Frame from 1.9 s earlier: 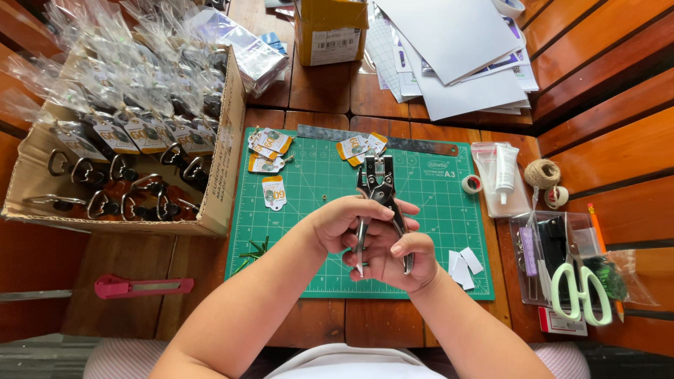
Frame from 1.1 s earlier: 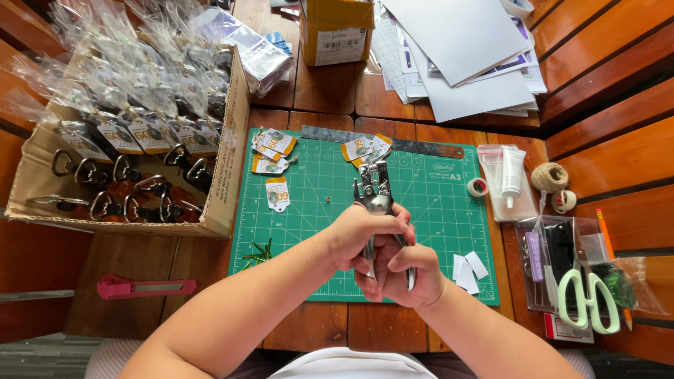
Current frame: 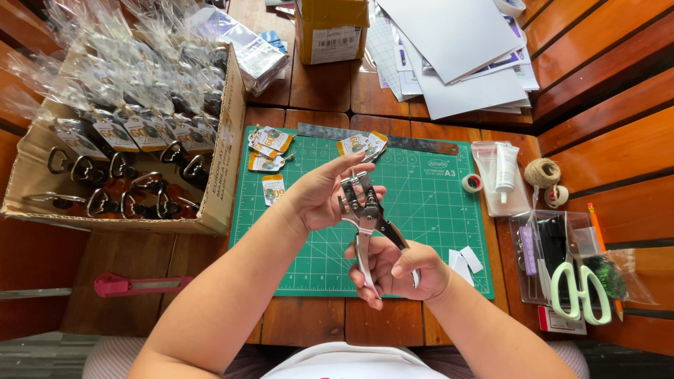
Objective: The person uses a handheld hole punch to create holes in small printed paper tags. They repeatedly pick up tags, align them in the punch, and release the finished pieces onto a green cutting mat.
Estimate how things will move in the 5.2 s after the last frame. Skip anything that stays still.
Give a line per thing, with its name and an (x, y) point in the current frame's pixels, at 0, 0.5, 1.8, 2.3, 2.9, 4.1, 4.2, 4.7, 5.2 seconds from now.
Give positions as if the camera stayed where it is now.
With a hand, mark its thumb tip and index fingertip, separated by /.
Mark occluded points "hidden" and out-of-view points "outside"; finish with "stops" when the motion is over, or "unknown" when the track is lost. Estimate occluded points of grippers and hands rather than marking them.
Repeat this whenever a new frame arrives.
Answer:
metal hole punch pliers: (370, 217) (370, 222) (398, 218) (397, 217) (371, 236) (389, 253) (386, 253) (377, 237) (377, 230)
white and orange printed tag: hidden hidden (363, 204) (359, 209) (341, 214) (379, 212) (375, 212) (354, 204) (348, 197)
left hand: (362, 150)/(370, 169) (362, 158)/(374, 164) (373, 190)/(376, 177) (372, 192)/(374, 180) (365, 200)/(368, 184) (402, 220)/(408, 191) (403, 228)/(408, 195) (377, 214)/(375, 209) (370, 209)/(368, 199)
right hand: (399, 275)/(350, 258) (424, 261)/(340, 252) (447, 244)/(373, 245) (445, 241)/(375, 248) (389, 241)/(390, 256) (411, 260)/(379, 238) (406, 264)/(379, 241) (382, 240)/(387, 244) (376, 225)/(388, 251)

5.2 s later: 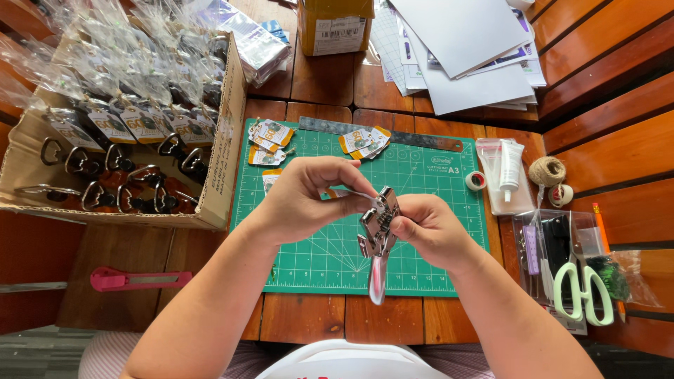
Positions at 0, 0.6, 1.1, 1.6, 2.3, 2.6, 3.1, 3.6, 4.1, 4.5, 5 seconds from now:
metal hole punch pliers: (379, 228) (370, 233) (376, 209) (347, 203) (341, 212) (359, 201) (369, 200) (366, 192) (372, 189) stops
white and orange printed tag: (350, 194) (342, 196) (361, 169) (351, 165) (345, 172) (361, 164) (388, 172) (395, 168) (415, 163) (416, 162) (409, 167)
left hand: (373, 206)/(370, 197) (366, 209)/(360, 200) (330, 154)/(336, 170) (374, 220)/(364, 224) (370, 243)/(386, 199) (387, 210)/(386, 193) (354, 210)/(369, 180) (357, 201)/(366, 172) (387, 196)/(381, 167) (391, 199)/(391, 172) (387, 200)/(385, 182)
right hand: (379, 224)/(391, 250) (367, 231)/(385, 256) (392, 195)/(382, 230) (370, 197)/(356, 199) (368, 218)/(359, 210) (404, 189)/(390, 187) (401, 188)/(399, 184) (401, 173)/(399, 174) (389, 169)/(397, 171) (398, 160)/(404, 161) (398, 164)/(398, 158)

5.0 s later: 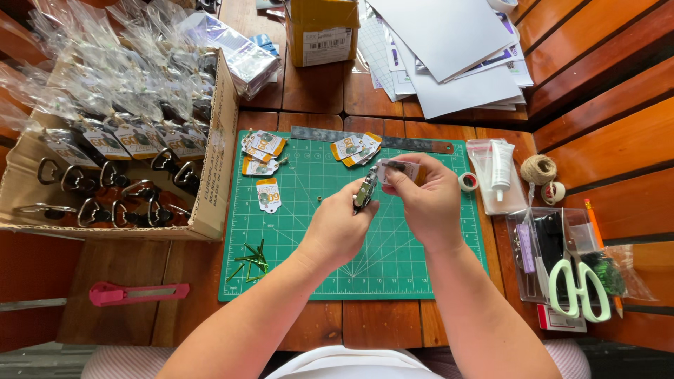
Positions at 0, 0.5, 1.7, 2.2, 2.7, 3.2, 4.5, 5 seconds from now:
metal hole punch pliers: (364, 194) (365, 188) (365, 183) (367, 180) (370, 181) (364, 178) (328, 188) (343, 195)
white and orange printed tag: (399, 172) (393, 169) (398, 161) (391, 182) (406, 175) (402, 189) (395, 156) (407, 171)
left hand: (379, 204)/(377, 187) (380, 199)/(376, 188) (384, 192)/(373, 199) (364, 193)/(360, 169) (357, 197)/(364, 153) (363, 194)/(363, 160) (341, 197)/(347, 178) (355, 204)/(360, 187)
right hand: (388, 169)/(388, 163) (387, 167)/(387, 165) (386, 159)/(386, 163) (384, 167)/(382, 167) (391, 170)/(393, 164) (393, 180)/(397, 167) (403, 144)/(400, 140) (406, 154)/(413, 147)

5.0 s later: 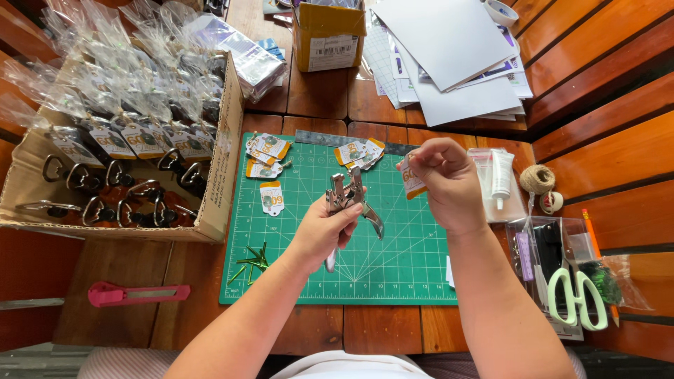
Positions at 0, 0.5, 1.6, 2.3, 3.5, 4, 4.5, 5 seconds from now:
metal hole punch pliers: (348, 198) (315, 192) (390, 195) (410, 183) (481, 189) (447, 180) (453, 122) (425, 130)
white and orange printed tag: (413, 176) (395, 162) (355, 172) stops
white and orange printed tag: (272, 198) (272, 198) (272, 198) (272, 198) (269, 208) (315, 208) (381, 148) (363, 145)
left hand: (359, 207)/(364, 191) (328, 198)/(336, 183) (384, 203)/(380, 207) (413, 221)/(402, 197) (286, 220)/(263, 180) (320, 195)/(302, 201) (381, 133)/(369, 141) (358, 131)/(352, 138)
right hand: (412, 159)/(418, 153) (393, 158)/(390, 124) (401, 215)/(401, 228) (375, 251)/(396, 206) (530, 269)/(442, 189) (425, 251)/(443, 168) (473, 164)/(489, 94) (456, 166)/(457, 99)

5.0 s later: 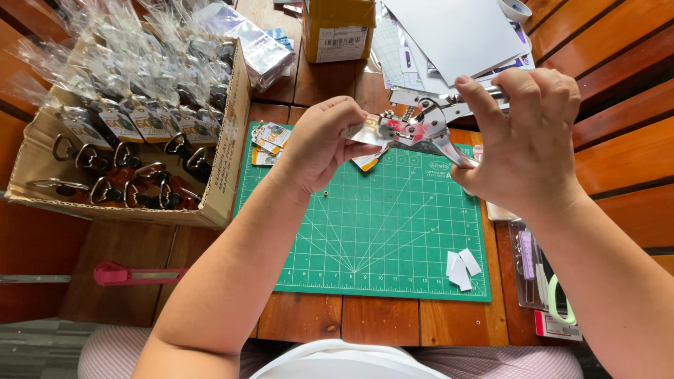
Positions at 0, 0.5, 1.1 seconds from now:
metal hole punch pliers: (432, 119) (426, 125) (420, 126)

